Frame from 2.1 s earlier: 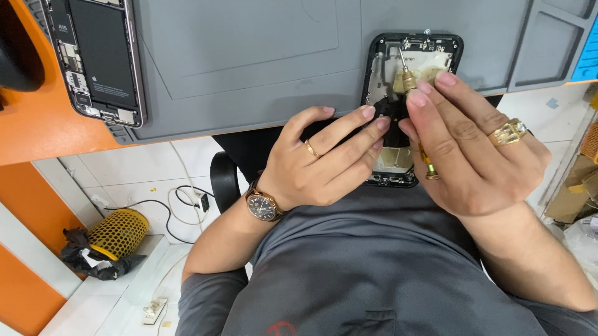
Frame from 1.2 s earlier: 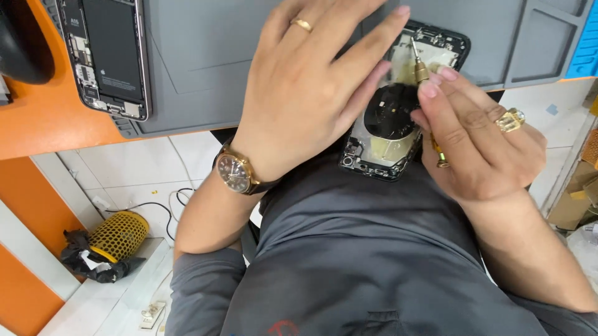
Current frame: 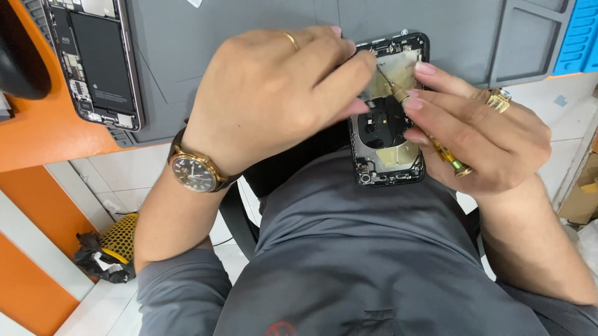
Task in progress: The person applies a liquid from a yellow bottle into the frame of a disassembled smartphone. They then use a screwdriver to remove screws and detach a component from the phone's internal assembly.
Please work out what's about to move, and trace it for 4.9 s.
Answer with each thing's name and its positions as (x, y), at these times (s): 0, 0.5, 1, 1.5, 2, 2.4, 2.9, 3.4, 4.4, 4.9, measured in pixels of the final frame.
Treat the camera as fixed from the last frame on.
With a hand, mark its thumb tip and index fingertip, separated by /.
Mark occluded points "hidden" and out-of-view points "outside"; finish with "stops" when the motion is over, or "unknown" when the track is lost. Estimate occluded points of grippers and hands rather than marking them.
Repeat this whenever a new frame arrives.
gold and yellow precision screwdriver: (417, 117) (397, 102) (403, 109) (407, 104) (414, 105) (412, 102) (413, 101) (420, 98) (423, 100) (427, 100)
left hand: (376, 88)/(354, 61) (366, 69)/(361, 73) (372, 80)/(359, 70) (366, 86)/(358, 56) (366, 85)/(355, 56) (365, 86)/(354, 56) stops
right hand: (415, 116)/(410, 105) (402, 119)/(396, 104) (404, 121)/(402, 102) (404, 117)/(402, 99) (415, 110)/(411, 98) (410, 113)/(408, 99) (416, 116)/(412, 100) (417, 111)/(417, 96) (423, 120)/(419, 102) (424, 112)/(421, 98)

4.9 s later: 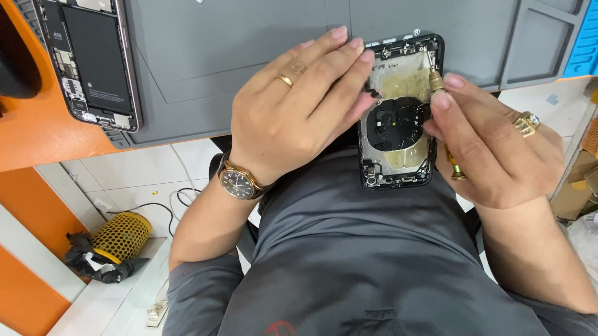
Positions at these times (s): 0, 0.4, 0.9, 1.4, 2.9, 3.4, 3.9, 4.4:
black phone back housing with charging coil: (399, 112) (399, 112) (398, 115) (399, 116) (395, 120) (387, 132) (368, 213) (383, 187)
gold and yellow precision screwdriver: (440, 101) (437, 102) (443, 103) (438, 107) (453, 117) (490, 149) (480, 158) (491, 133)
left hand: (374, 87)/(368, 58) (360, 70)/(368, 81) (366, 72)/(368, 75) (367, 69)/(366, 76) (275, 130)/(267, 100) (342, 179)/(316, 189) (315, 198)/(280, 201) (322, 157)/(341, 185)
right hand: (437, 113)/(434, 98) (434, 105)/(433, 98) (438, 117)/(437, 103) (434, 122)/(433, 108) (448, 108)/(442, 97) (486, 156)/(480, 125) (456, 170)/(432, 133) (465, 152)/(437, 127)

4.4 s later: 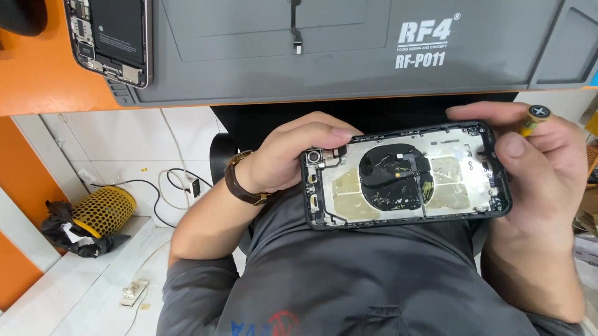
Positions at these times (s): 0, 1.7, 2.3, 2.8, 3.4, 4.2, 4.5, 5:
black phone back housing with charging coil: (404, 175) (399, 140) (395, 141) (393, 148) (395, 147) (384, 154) (382, 155) (378, 155)
gold and yellow precision screwdriver: (528, 129) (554, 150) (527, 109) (526, 110) (524, 108) (476, 103) (467, 104) (463, 110)
left hand: (349, 134)/(365, 166) (384, 151)/(375, 159) (380, 143)/(370, 155) (378, 145)/(381, 155) (378, 145)/(383, 154) (370, 145)/(390, 152) (369, 145)/(385, 153) (363, 144)/(386, 148)
right hand: (500, 145)/(466, 121) outside/(575, 153) (562, 105)/(513, 94) (566, 110)/(515, 95) (581, 120)/(528, 96) (445, 97)/(457, 88) (437, 98)/(452, 89) (443, 109)/(452, 97)

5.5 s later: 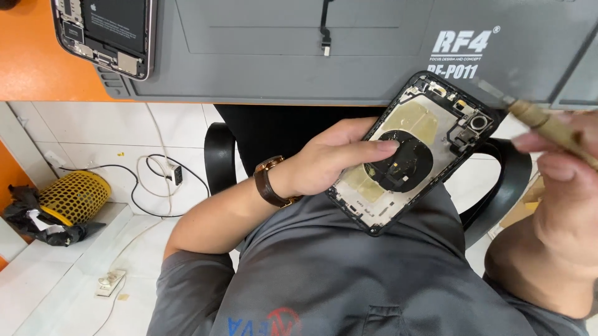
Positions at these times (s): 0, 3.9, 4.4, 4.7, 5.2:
black phone back housing with charging coil: (409, 153) (464, 89) (455, 86) (451, 90) (451, 91)
gold and yellow precision screwdriver: (556, 131) (544, 118) (545, 113) (545, 109) (545, 102)
left hand: (392, 146)/(403, 156) (408, 118)/(411, 120) (412, 117)/(405, 116) stops
right hand: (561, 149)/(553, 126) (551, 142)/(558, 138) unknown

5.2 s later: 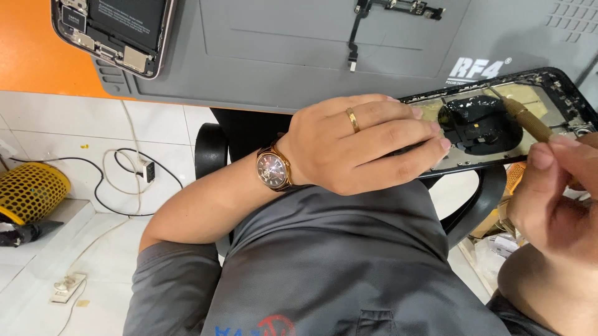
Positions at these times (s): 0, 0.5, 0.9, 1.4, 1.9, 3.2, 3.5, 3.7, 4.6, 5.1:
black phone back housing with charging coil: (486, 123) (489, 122) (489, 122) (488, 124) (497, 118) (513, 123) (513, 124) (511, 101) (517, 120) (513, 119)
gold and yellow precision screwdriver: (540, 131) (540, 130) (539, 125) (545, 123) (553, 121) (576, 127) (582, 91) (556, 85) (568, 104) (568, 103)
left hand: (443, 144)/(437, 143) (443, 141)/(439, 141) (441, 142)/(440, 142) (436, 138)/(444, 141) (451, 160)/(454, 116) (498, 168)/(544, 56) (490, 151)/(551, 56) (471, 138)/(562, 76) (490, 165)/(474, 95) (488, 165)/(472, 95)
right hand: (545, 151)/(555, 147) (542, 151)/(553, 145) (550, 137)/(554, 126) unknown

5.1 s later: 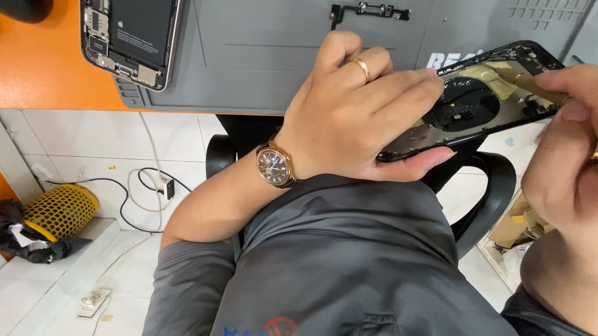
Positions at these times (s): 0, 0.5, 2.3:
black phone back housing with charging coil: (469, 103) (467, 103) (471, 127)
left hand: (452, 146)/(432, 85) (451, 145)/(430, 88) (443, 147)/(431, 110)
right hand: (592, 103)/(546, 79) (587, 108)/(543, 82) (575, 82)/(530, 25)

